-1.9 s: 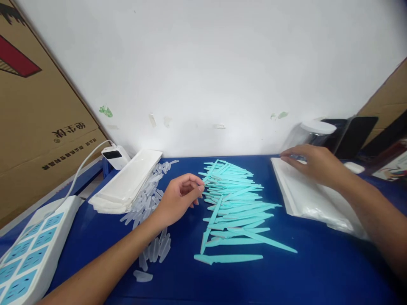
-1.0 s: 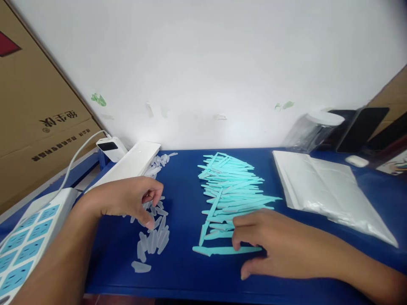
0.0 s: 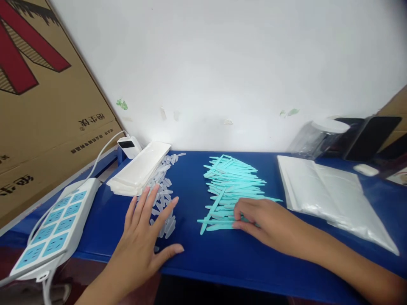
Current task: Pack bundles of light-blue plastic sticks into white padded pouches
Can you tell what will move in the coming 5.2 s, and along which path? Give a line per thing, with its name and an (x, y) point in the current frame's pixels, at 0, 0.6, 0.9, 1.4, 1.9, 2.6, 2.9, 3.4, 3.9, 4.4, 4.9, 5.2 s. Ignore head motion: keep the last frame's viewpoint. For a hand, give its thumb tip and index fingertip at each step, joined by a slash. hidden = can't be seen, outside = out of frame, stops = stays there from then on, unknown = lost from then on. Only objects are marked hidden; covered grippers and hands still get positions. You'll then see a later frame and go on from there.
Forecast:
light-blue plastic stick: hidden hidden (243, 172) (254, 161) (275, 161) (258, 167) (256, 170) (248, 174) (239, 178) (253, 210) (252, 194) (256, 171)
light-blue plastic stick: (268, 229) (268, 229) (268, 229) (268, 229) (268, 229) (268, 229) (268, 229) (268, 229) (268, 229) (260, 225) (245, 199) (244, 182)
small translucent plastic cap: hidden hidden hidden hidden (195, 154) (219, 169) (222, 171) (227, 174) (229, 177) (235, 214) (234, 195) (241, 162)
left hand: (179, 240)/(178, 201) (193, 183)/(188, 177) (199, 178)/(188, 177) (202, 172)/(195, 175) (195, 155)/(194, 156) (219, 170)/(216, 171) (221, 172)/(219, 173) (224, 175)/(221, 176) (228, 177)/(224, 178) (178, 171)/(171, 167) (189, 176)/(185, 173) (193, 176)/(186, 175)
right hand: (235, 223)/(240, 226) (248, 187)/(254, 189) (250, 180)/(256, 183) (259, 166)/(264, 171) (279, 166)/(288, 174) (265, 163)/(267, 170) (264, 164)/(266, 171) (258, 170)/(260, 178) (251, 179)/(252, 189) (270, 240)/(274, 226) (259, 210)/(274, 207) (256, 185)/(275, 191)

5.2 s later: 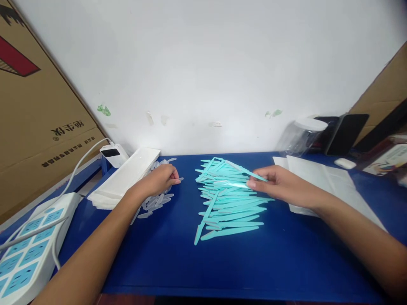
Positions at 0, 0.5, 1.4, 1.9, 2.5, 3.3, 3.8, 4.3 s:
light-blue plastic stick: (247, 172) (247, 171) (245, 174) (232, 182) (231, 182) (231, 187) (229, 175) (259, 167)
light-blue plastic stick: (235, 184) (233, 181) (232, 187) (228, 188) (230, 189) (230, 188) (228, 176) (258, 168)
small translucent plastic cap: (180, 179) (205, 180) (215, 187) (216, 186) (218, 188) hidden hidden hidden
left hand: (184, 181)/(177, 181) (204, 180)/(205, 180) (212, 189)/(213, 188) (216, 183)/(214, 187) (218, 187)/(217, 186) (216, 181)/(215, 181) (212, 177)/(212, 174) (192, 170)/(189, 172)
right hand: (247, 187)/(267, 191) (245, 185)/(267, 187) (242, 190)/(262, 192) (238, 190)/(253, 199) (239, 189)/(254, 202) (242, 188)/(258, 201) (243, 181)/(245, 191) (265, 169)/(270, 174)

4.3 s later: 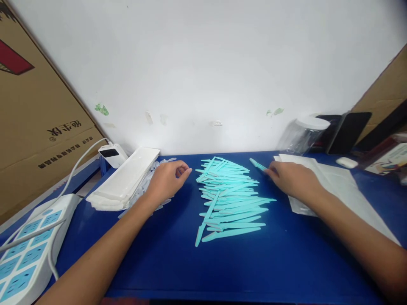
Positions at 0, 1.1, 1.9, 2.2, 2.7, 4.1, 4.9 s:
light-blue plastic stick: (207, 219) (207, 207) (199, 195) stops
bundle of light-blue plastic sticks: hidden hidden (232, 216) (233, 204) (236, 177) (233, 177) (231, 185)
left hand: (192, 170)/(190, 173) (205, 241)/(191, 218) (190, 186)/(180, 182) (175, 174)/(167, 174) (175, 185)/(169, 183) (206, 175)/(202, 171) (216, 186)/(211, 184)
right hand: (266, 169)/(272, 174) (242, 233)/(251, 227) (246, 223)/(259, 225) (245, 214)/(262, 218) (247, 182)/(257, 187) (245, 186)/(248, 191) (241, 193)/(245, 200)

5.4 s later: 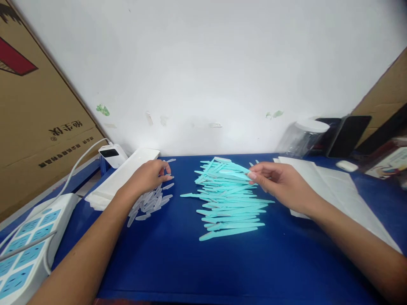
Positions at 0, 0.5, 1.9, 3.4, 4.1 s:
bundle of light-blue plastic sticks: (234, 170) (232, 171) (227, 175) (263, 168) (260, 170)
left hand: (171, 177)/(167, 177) (178, 175)/(174, 177) (196, 182)/(208, 180) (196, 174)/(194, 174) (155, 165)/(135, 160)
right hand: (247, 175)/(248, 180) (246, 177)/(246, 181) (241, 179)/(242, 188) (270, 167)/(272, 171) (266, 176)/(274, 180)

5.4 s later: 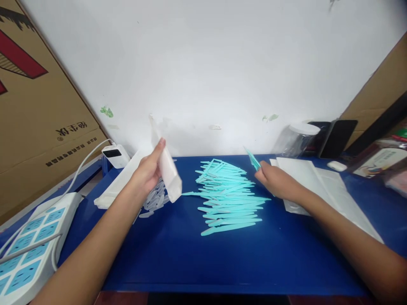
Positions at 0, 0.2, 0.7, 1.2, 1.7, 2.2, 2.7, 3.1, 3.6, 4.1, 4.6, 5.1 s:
white padded pouch: (165, 163) (182, 166) (193, 168) (213, 167) (215, 194) (205, 183) (200, 181) (207, 186) (164, 148) (199, 143) (257, 137) (271, 171)
bundle of light-blue plastic sticks: (254, 162) (254, 156) (249, 174) (254, 166) (254, 174) (245, 174) (244, 187) (252, 191) hidden hidden hidden hidden
left hand: (169, 142)/(171, 148) (180, 156)/(180, 153) (186, 159)/(195, 157) (183, 153)/(178, 150) (219, 228)/(235, 180) (213, 203)/(217, 171) (209, 199)/(215, 169) (219, 205)/(224, 174) (187, 156)/(168, 146) (211, 174)/(182, 150) (237, 201)/(210, 155) (196, 171)/(195, 167)
right hand: (259, 173)/(262, 177) (255, 165)/(262, 179) (242, 175)/(252, 195) (243, 174)/(249, 188) (242, 190)/(250, 199) (238, 187)/(239, 184) (245, 191)/(248, 193) (252, 201)/(239, 173) (261, 177)/(260, 167) (224, 208)/(223, 200) (243, 185)/(240, 184) (279, 162)/(280, 165)

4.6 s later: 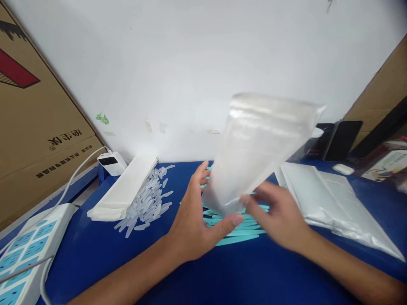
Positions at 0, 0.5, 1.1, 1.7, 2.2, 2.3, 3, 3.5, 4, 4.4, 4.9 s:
white padded pouch: (258, 152) (274, 178) (263, 169) stops
light-blue plastic stick: hidden hidden hidden (236, 189) (232, 183) (231, 183) (229, 188) (230, 186) (229, 194) (235, 175) (233, 180)
small translucent plastic cap: hidden hidden hidden (171, 193) (193, 180) (197, 179) (208, 185) (210, 184) (218, 192) (223, 172) (222, 177)
left hand: (238, 214)/(207, 163) (194, 178)/(193, 174) (156, 210)/(155, 201) (171, 212)/(166, 211) (195, 184)/(194, 179) (199, 182)/(200, 177) (207, 186)/(205, 185) (206, 184)/(206, 184) (217, 194)/(215, 195) (200, 206)/(194, 194) (199, 207)/(195, 203)
right hand: (244, 195)/(241, 194) (281, 167)/(283, 170) (252, 205)/(255, 205) (248, 193)/(254, 197) (248, 186)/(252, 189) (246, 187)/(251, 191) (245, 193)/(248, 197) (246, 190)/(249, 194) (241, 195)/(244, 201) (252, 180)/(249, 183) (249, 183)/(250, 190)

